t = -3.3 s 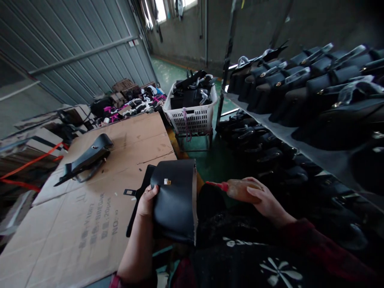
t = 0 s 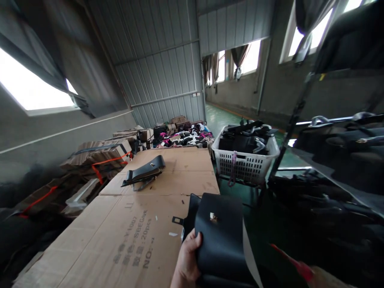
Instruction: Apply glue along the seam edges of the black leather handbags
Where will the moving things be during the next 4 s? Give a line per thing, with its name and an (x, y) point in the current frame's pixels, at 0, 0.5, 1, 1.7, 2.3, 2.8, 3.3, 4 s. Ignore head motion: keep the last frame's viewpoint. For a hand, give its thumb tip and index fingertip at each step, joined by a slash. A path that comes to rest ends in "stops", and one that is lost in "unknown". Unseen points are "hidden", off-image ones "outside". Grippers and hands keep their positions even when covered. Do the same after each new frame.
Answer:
glue bottle with red nozzle: hidden (319, 274) (307, 251) (302, 257) (310, 258) (298, 259) outside outside
black leather handbag with gold clasp: (221, 238) (224, 237) (219, 232) (221, 234) (220, 233) (226, 231) stops
left hand: (204, 235)/(208, 228) (201, 231)/(200, 225) (195, 231)/(193, 225) (196, 230)/(195, 220) (195, 231)/(196, 221) (204, 229)/(200, 222) (205, 230)/(200, 224) (209, 234)/(203, 223)

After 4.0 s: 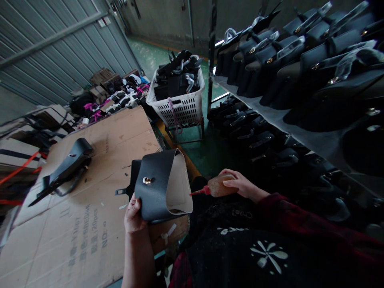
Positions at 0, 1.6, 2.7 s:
glue bottle with red nozzle: (219, 186) (232, 181) (211, 170)
black leather handbag with gold clasp: (161, 186) (140, 163) hidden
left hand: (140, 201)/(139, 192) (120, 184)/(116, 178) unknown
right hand: (223, 184)/(220, 179) (240, 176)/(233, 172) (214, 168)/(213, 163)

